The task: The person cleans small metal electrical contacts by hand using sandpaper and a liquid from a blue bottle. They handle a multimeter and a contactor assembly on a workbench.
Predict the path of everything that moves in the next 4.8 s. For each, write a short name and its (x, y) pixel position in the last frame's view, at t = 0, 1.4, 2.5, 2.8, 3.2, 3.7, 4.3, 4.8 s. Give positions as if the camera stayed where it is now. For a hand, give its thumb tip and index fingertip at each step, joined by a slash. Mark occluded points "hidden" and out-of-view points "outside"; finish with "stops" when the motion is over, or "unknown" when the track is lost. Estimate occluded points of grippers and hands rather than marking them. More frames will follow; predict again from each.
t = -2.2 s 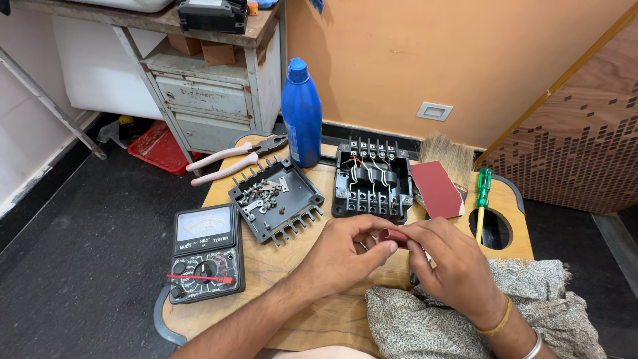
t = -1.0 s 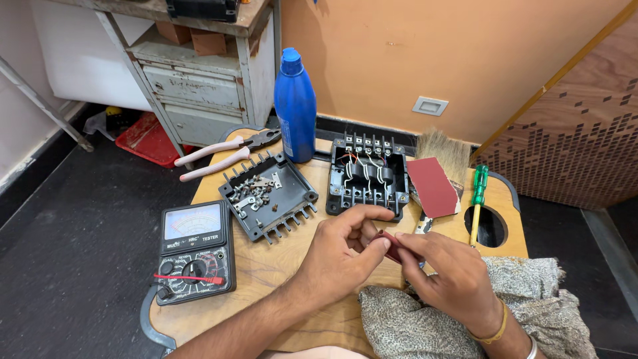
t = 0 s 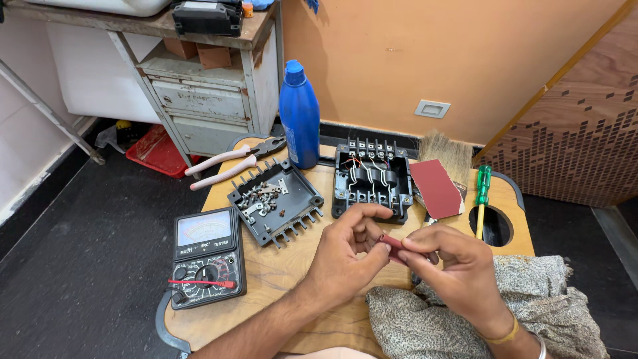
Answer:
small rolled piece of red sandpaper: (396, 248) (400, 245) (398, 236) (401, 234) (410, 240) (401, 252) (411, 262) (406, 260)
left hand: (385, 247)/(387, 216) (390, 242)/(382, 216) (386, 241)/(378, 210) (393, 247)/(389, 221) (392, 249)/(397, 240) (391, 248)/(388, 240) (393, 246)/(387, 239) (399, 251)/(402, 239)
right hand: (405, 257)/(404, 243) (404, 252)/(406, 244) (410, 251)/(411, 228) (414, 241)/(414, 223) (406, 252)/(415, 236) (397, 274)/(418, 259) (406, 279)/(426, 272) (403, 282)/(415, 271)

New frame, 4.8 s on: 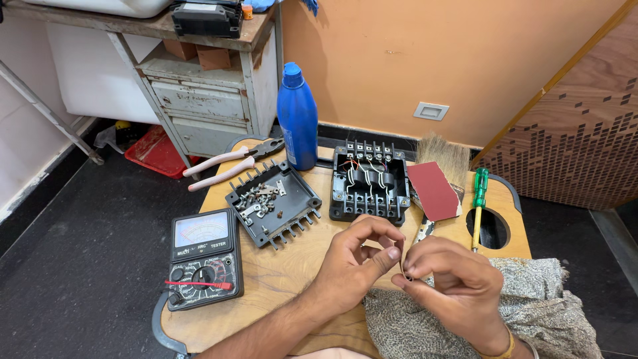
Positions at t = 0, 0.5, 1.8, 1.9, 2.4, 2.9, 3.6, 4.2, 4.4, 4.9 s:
small rolled piece of red sandpaper: (404, 263) (390, 259) (404, 245) (408, 242) (406, 249) (400, 250) (394, 254) (412, 231) (409, 233) (425, 232)
small metal electrical contact: hidden hidden hidden hidden hidden hidden hidden (359, 248) (361, 248) (386, 244)
left hand: (396, 254)/(400, 242) (391, 244)/(392, 237) (396, 256)/(398, 238) (394, 254)/(400, 236) (390, 255)/(391, 249) (393, 255)/(394, 250) (375, 260)/(382, 254) (355, 250)/(357, 240) (359, 254)/(355, 249) (381, 247)/(384, 240)
right hand: (400, 285)/(412, 274) (391, 275)/(394, 262) (407, 251)/(428, 244) (406, 252)/(426, 246) (400, 255)/(404, 232) (407, 254)/(404, 244) (396, 264)/(396, 244) (416, 240)/(422, 233) (415, 241)/(420, 233) (428, 242)/(428, 232)

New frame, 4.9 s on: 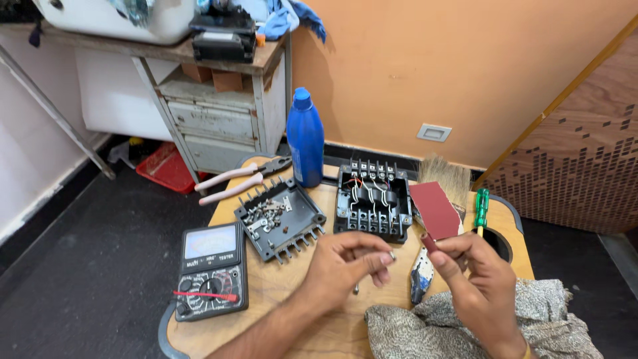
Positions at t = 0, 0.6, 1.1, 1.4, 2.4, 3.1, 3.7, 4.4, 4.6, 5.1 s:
small rolled piece of red sandpaper: (431, 245) (409, 265) (412, 256) (424, 256) (419, 261) (421, 261) (419, 264) (419, 267) (417, 265) (435, 257)
small metal electrical contact: (392, 255) (402, 260) (407, 257) (410, 256) (410, 258) (409, 261) (408, 263) (407, 257) (406, 255) (411, 259)
left hand: (387, 258)/(390, 252) (397, 263)/(400, 255) (402, 261)/(408, 252) (402, 261)/(406, 257) (402, 262)/(403, 263) (411, 269)/(415, 266) (403, 268)/(405, 264) (408, 268)/(408, 265) (399, 260)/(401, 260) (404, 260)/(409, 256)
right hand: (433, 255)/(433, 246) (415, 277)/(416, 265) (416, 270)/(419, 261) (430, 268)/(428, 261) (422, 274)/(425, 271) (431, 277)/(435, 268) (427, 279)/(427, 271) (425, 279)/(437, 269) (420, 279)/(430, 271) (441, 270)/(451, 262)

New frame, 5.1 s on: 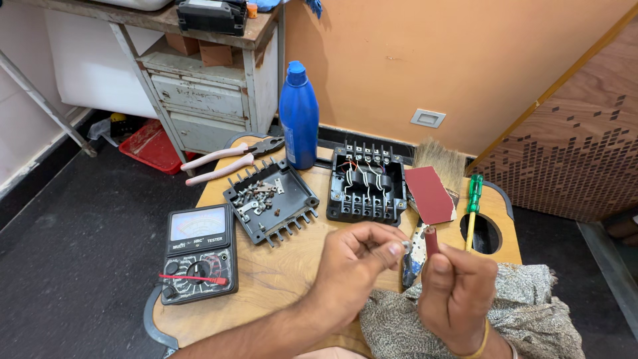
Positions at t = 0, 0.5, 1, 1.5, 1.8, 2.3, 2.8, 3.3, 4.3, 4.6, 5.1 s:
small rolled piece of red sandpaper: (432, 244) (417, 241) (414, 251) (419, 253) (420, 253) (416, 248) (409, 251) (409, 243) (413, 247) (410, 251) (418, 248)
left hand: (400, 247)/(405, 244) (403, 247)/(406, 242) (398, 245)/(402, 242) (404, 267)/(409, 262) (408, 267)/(410, 264) (405, 255)/(407, 252) (398, 244)/(401, 245) (397, 248)/(397, 248) (400, 251)/(404, 248) (397, 247)/(401, 244) (408, 259)/(410, 258)
right hand: (437, 258)/(448, 250) (420, 254)/(431, 249) (417, 264)/(426, 260) (426, 267)/(439, 260) (425, 267)/(438, 262) (415, 259)/(429, 258) (409, 262)/(418, 262) (410, 256)/(419, 254) (416, 260)/(425, 256) (411, 261)/(420, 263) (420, 258)/(429, 258)

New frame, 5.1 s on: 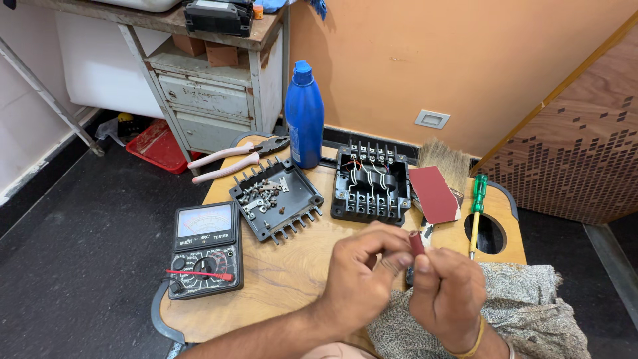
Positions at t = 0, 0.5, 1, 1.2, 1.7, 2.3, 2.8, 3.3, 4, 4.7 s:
small rolled piece of red sandpaper: (418, 246) (412, 235) (429, 235) (422, 243) (414, 237) (410, 235) (417, 234) (410, 231) (414, 251) (477, 233)
left hand: (408, 258)/(410, 257) (406, 258)/(410, 256) (403, 243)/(408, 240) (402, 245)/(407, 240) (407, 254)/(408, 252) (405, 253)/(407, 254) (410, 248)/(412, 248) (406, 247)/(409, 245) (405, 253)/(407, 252) (405, 255)/(410, 251)
right hand: (420, 257)/(428, 256) (415, 248)/(421, 246) (435, 244)/(439, 247) (431, 252)/(435, 256) (418, 250)/(424, 251) (419, 246)/(425, 244) (420, 247)/(427, 245) (419, 245)/(423, 241) (421, 259)/(426, 255) (493, 220)/(483, 236)

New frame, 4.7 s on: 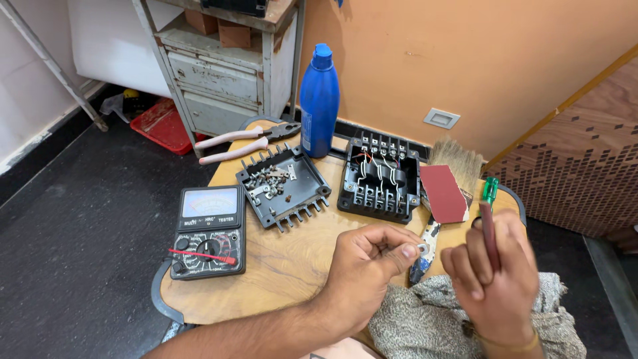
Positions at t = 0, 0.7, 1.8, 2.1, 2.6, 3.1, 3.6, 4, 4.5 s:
small rolled piece of red sandpaper: (489, 235) (446, 257) (462, 256) (446, 240) (436, 244) (426, 248) (427, 240) (455, 237) (438, 237)
small metal electrical contact: (422, 248) (434, 247) (426, 253) (427, 242) (427, 243) (428, 257) (431, 252) (431, 239) (430, 255)
left hand: (414, 251)/(419, 248) (424, 251)/(431, 245) (416, 256)/(401, 232) (419, 250)/(412, 227) (420, 251)/(422, 221) (420, 241)/(425, 232) (423, 255)/(426, 255) (418, 239)/(427, 237) (425, 257)/(426, 251)
right hand: (507, 223)/(495, 239) (459, 272)/(463, 268) (472, 271)/(479, 263) (449, 258)/(455, 246) (437, 250)/(423, 244) (438, 260)/(431, 262) (440, 255)/(433, 256) (463, 251)/(455, 231) (444, 252)/(450, 250)

